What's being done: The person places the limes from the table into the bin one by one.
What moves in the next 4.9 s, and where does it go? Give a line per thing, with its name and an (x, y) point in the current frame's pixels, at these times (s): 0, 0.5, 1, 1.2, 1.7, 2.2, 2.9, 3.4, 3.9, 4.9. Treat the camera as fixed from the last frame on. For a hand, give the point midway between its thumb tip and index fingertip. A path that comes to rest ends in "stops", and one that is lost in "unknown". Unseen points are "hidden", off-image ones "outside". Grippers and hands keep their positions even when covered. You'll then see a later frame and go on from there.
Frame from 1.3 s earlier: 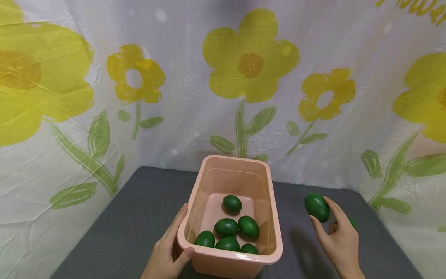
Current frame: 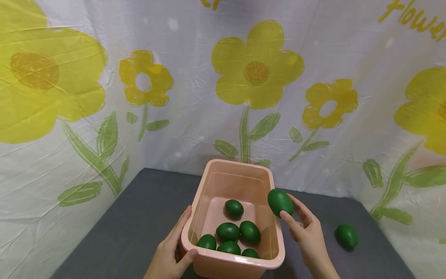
green lime: (280, 202) (269, 199) (267, 198) (254, 211) (250, 232) stops
right hand: (278, 202) (269, 197) (267, 197) (266, 198) (269, 200) (286, 204) (321, 220) (339, 229) (348, 234) (347, 232)

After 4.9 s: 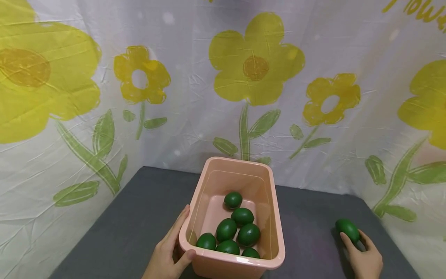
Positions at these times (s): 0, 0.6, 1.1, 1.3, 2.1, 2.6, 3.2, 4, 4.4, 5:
green lime: (348, 230) (347, 228) (341, 223) (336, 222) (323, 219) (315, 216) (313, 212) (291, 204) (274, 205) (262, 209)
right hand: (349, 230) (347, 228) (341, 224) (336, 221) (323, 218) (313, 216) (310, 211) (290, 205) (274, 205) (265, 203)

